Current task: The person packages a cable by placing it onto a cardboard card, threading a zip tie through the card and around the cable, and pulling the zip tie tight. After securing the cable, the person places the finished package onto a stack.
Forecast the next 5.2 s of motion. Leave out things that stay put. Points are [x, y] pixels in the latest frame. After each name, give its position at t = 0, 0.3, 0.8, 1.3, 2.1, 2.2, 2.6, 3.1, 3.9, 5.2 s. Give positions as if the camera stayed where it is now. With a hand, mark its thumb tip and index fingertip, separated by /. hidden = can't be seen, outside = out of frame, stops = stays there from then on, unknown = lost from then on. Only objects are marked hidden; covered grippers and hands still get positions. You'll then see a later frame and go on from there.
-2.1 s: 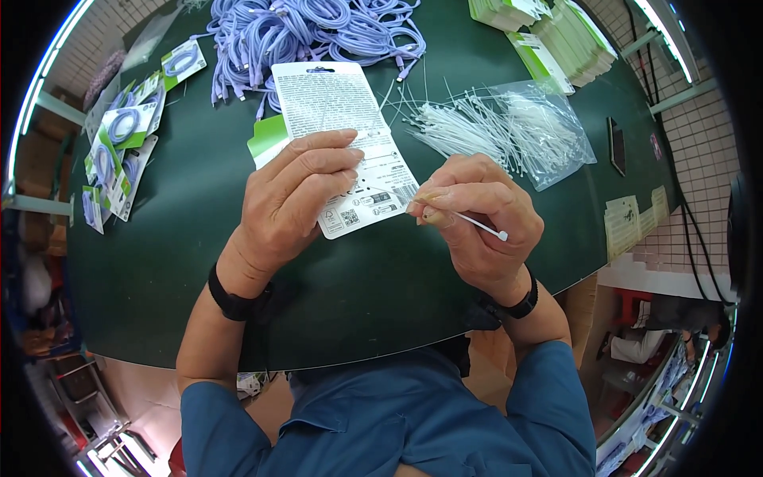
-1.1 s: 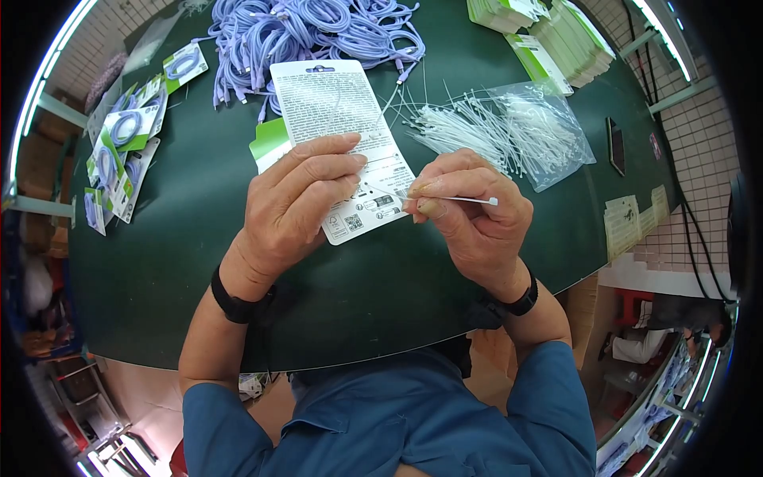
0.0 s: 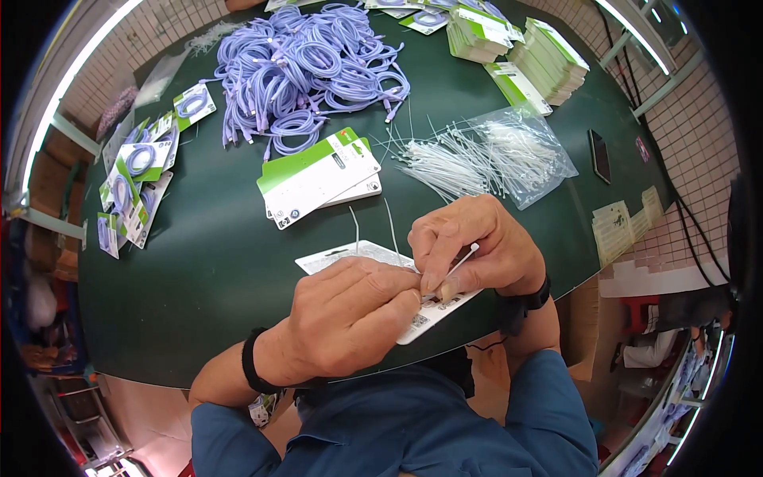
green and white cardboard card: [387, 286] [372, 228] [364, 223] [368, 225] [356, 209] [355, 208] [354, 208] hidden hidden [362, 219]
coiled purple cable: hidden [381, 247] [365, 224] [369, 226] [361, 219] [362, 218] [361, 217] hidden hidden [366, 223]
white zip tie: [458, 265] hidden hidden hidden [368, 226] [368, 228] [366, 230] [364, 239] [374, 251] [377, 253]
left hand: [412, 301]/[413, 293] [355, 214]/[361, 208] [326, 181]/[341, 169] [352, 198]/[353, 174] [340, 198]/[338, 172] stops
right hand: [437, 304]/[429, 285] [434, 194]/[432, 174] [382, 221]/[367, 217] [378, 208]/[381, 203] [370, 250]/[380, 244] [369, 253]/[382, 247] [368, 265]/[382, 257] [365, 258]/[372, 252] [374, 242]/[369, 235] [375, 236]/[374, 233]

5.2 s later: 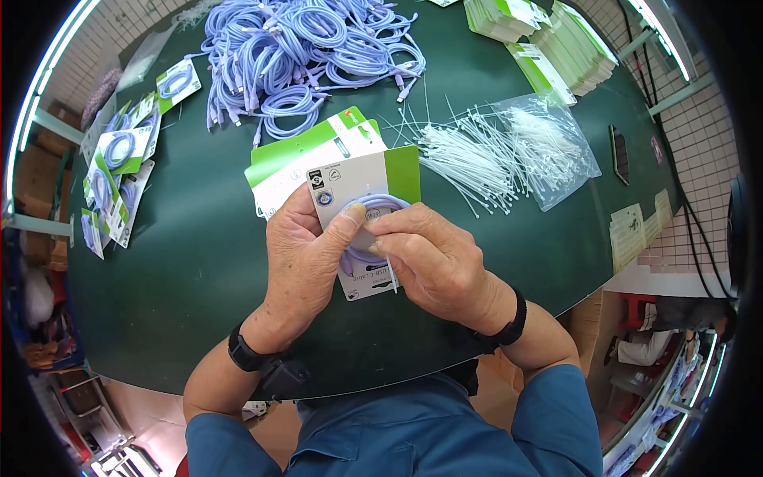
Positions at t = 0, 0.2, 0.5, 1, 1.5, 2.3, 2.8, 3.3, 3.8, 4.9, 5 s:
green and white cardboard card: [372, 224] [375, 229] [390, 242] [392, 246] [391, 242] [393, 248] [393, 249] [393, 249] [389, 245] [424, 276] [426, 280]
coiled purple cable: [377, 229] [380, 235] [391, 247] [395, 252] [392, 248] [392, 257] [392, 256] [394, 256] [390, 254] [421, 291] [423, 295]
white zip tie: [390, 267] [402, 260] [413, 186] [411, 195] [406, 224] [416, 244] [412, 232] [414, 234] [404, 237] [418, 282] [420, 282]
left hand: [356, 209]/[353, 182] [362, 213]/[360, 184] [378, 224]/[378, 192] [383, 224]/[385, 195] [381, 226]/[383, 196] [390, 237]/[386, 205] [394, 237]/[387, 203] [394, 237]/[388, 202] [388, 236]/[381, 200] [410, 284]/[400, 239] [413, 289]/[404, 243]
right hand: [387, 245]/[387, 245] [389, 245]/[393, 245] [406, 214]/[414, 206] [412, 222]/[401, 212] [420, 248]/[410, 238] [417, 223]/[413, 223] [416, 217]/[411, 213] [412, 221]/[415, 214] [456, 187]/[455, 173] [411, 217]/[411, 225] [416, 209]/[415, 217]

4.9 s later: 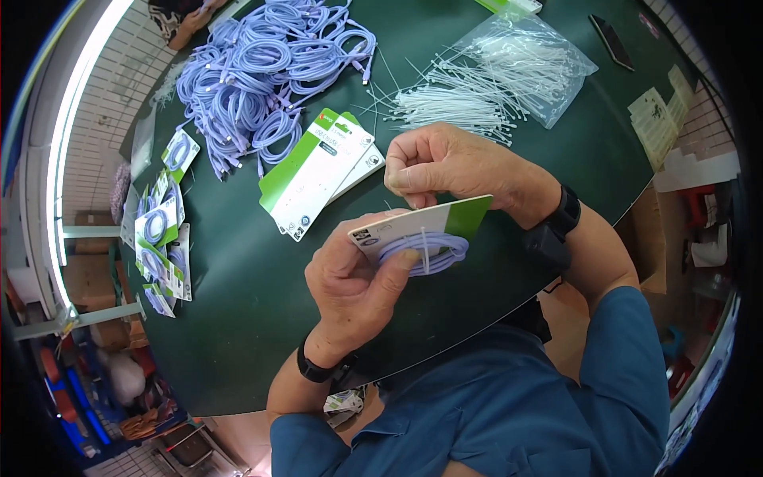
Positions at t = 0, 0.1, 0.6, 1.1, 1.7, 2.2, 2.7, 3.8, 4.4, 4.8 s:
green and white cardboard card: [422, 238] [424, 242] [413, 237] [411, 236] [405, 241] [405, 240] [349, 228] [381, 213] [373, 221] [364, 212]
coiled purple cable: [423, 253] [425, 256] [415, 250] [412, 249] [407, 256] [407, 253] [358, 238] [384, 217] [376, 225] [364, 214]
white zip tie: [424, 244] [427, 244] [417, 239] [413, 225] [400, 206] [396, 186] [326, 209] [369, 186] [360, 196] [338, 182]
left hand: [408, 250]/[388, 211] [412, 254]/[392, 214] [405, 247]/[386, 211] [402, 244]/[384, 204] [416, 250]/[385, 214] [407, 236]/[381, 212] [330, 215]/[304, 196] [367, 199]/[334, 163] [359, 209]/[347, 179] [337, 191]/[330, 167]
right hand: [393, 187]/[402, 194] [395, 178]/[402, 185] [406, 210]/[412, 209] [397, 187]/[413, 181] [386, 166]/[405, 157] [391, 144]/[409, 134] [380, 184]/[379, 170] [385, 186]/[379, 178] [375, 204]/[366, 186] [373, 195]/[362, 187]

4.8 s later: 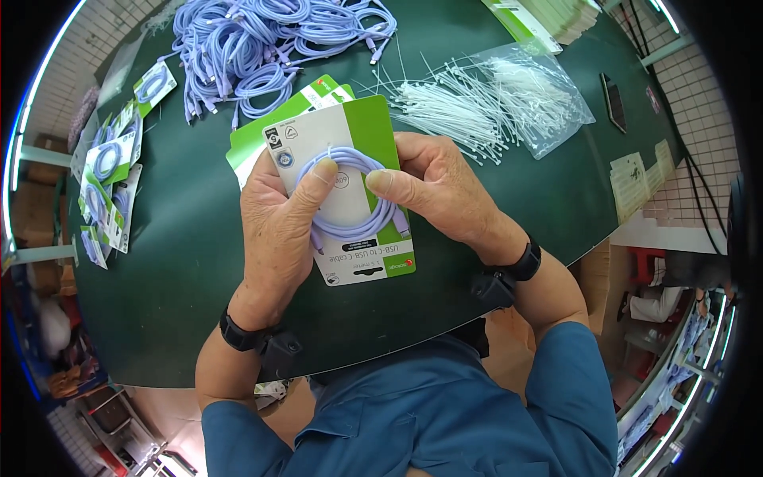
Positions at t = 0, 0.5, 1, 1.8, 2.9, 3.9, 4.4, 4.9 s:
green and white cardboard card: [348, 193] [368, 165] [365, 165] [374, 168] [407, 200] [353, 151] [350, 162] [350, 161]
coiled purple cable: [348, 194] [369, 160] [367, 163] [375, 164] [404, 205] [356, 148] [349, 159] [348, 156]
white zip tie: [329, 154] [367, 118] [358, 122] [374, 126] hidden [352, 107] [341, 121] [346, 118]
left hand: [328, 162]/[323, 136] [315, 158]/[320, 131] [333, 174]/[326, 141] [344, 179]/[331, 143] [397, 223]/[389, 192] [362, 202]/[364, 175] [364, 203]/[365, 192] [364, 201]/[356, 187]
right hand: [366, 177]/[351, 166] [396, 144]/[380, 133] [388, 150]/[385, 145] [404, 154]/[396, 145] [412, 149]/[414, 147] [384, 155]/[370, 131] [374, 164]/[356, 162] [371, 165]/[354, 156]

